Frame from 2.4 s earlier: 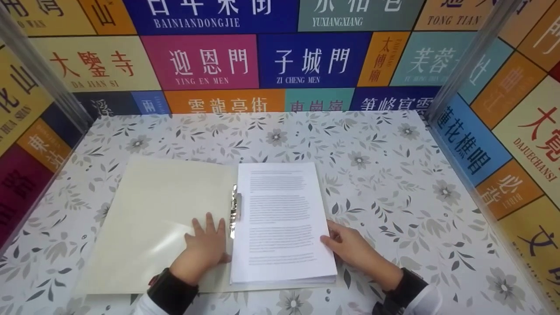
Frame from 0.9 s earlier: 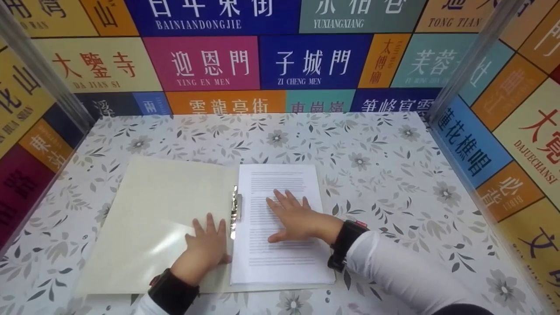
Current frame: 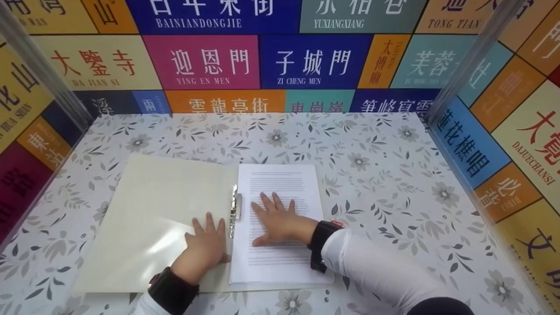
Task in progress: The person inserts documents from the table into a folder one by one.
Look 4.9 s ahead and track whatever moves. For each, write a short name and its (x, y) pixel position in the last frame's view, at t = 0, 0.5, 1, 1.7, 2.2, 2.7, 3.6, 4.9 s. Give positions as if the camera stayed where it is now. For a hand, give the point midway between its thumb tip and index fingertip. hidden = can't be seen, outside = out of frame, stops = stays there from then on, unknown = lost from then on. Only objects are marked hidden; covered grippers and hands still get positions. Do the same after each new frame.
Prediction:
left hand: (232, 236) (232, 236) (231, 236) (229, 236) (236, 217) (260, 188) (240, 186) (238, 180)

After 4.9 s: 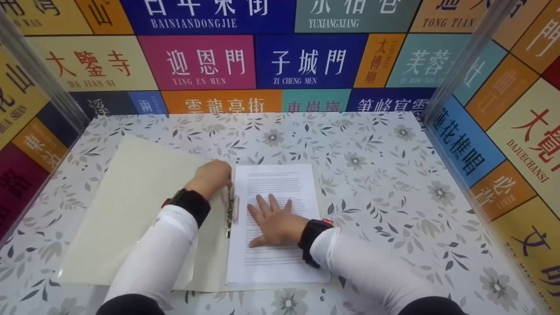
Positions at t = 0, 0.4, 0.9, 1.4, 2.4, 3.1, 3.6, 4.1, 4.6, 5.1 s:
left hand: (234, 180) (231, 182) (230, 192) (227, 205) (228, 208) (224, 201) (224, 206) stops

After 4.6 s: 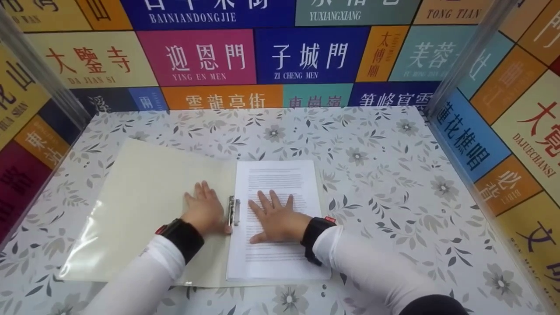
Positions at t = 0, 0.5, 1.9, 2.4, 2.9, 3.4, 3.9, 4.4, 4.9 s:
cream folder with metal clip: (206, 218) (205, 219) (206, 218) (206, 218) (206, 217) (207, 216) (213, 215) (231, 213) (253, 212)
left hand: (228, 205) (227, 206) (211, 193) (121, 190) unknown

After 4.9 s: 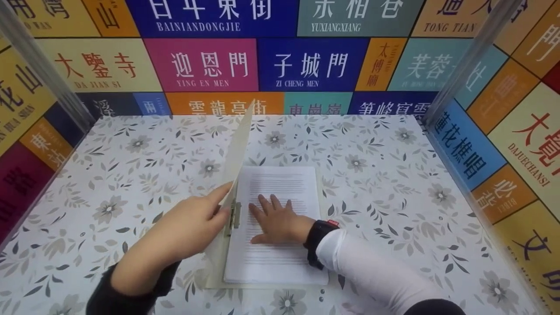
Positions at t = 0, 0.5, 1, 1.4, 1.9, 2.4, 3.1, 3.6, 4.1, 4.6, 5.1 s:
cream folder with metal clip: (254, 215) (266, 213) (271, 216) (275, 219) (277, 223) (279, 230) (280, 228) (282, 226) (287, 213) (296, 194) (296, 175)
stack of printed white documents: (277, 225) (276, 234) (280, 235) hidden hidden hidden hidden hidden hidden hidden hidden
left hand: (239, 191) (269, 203) (298, 231) (297, 230) (265, 209) (268, 215) (270, 220) (273, 218) (280, 209) (279, 218) (280, 202)
right hand: (256, 217) (286, 164) (315, 181) (319, 198) (327, 210) (326, 216) (300, 243) (300, 241) (296, 237) (311, 214) (310, 193)

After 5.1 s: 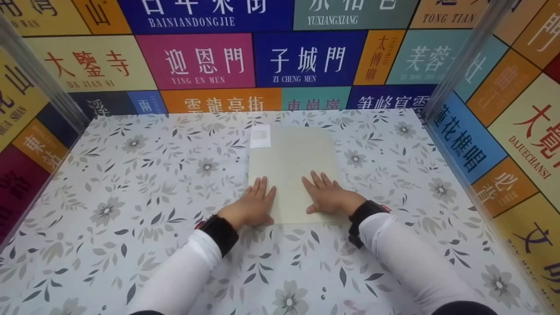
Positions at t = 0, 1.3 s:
cream folder with metal clip: (295, 172) (291, 151)
right hand: (310, 190) (310, 168)

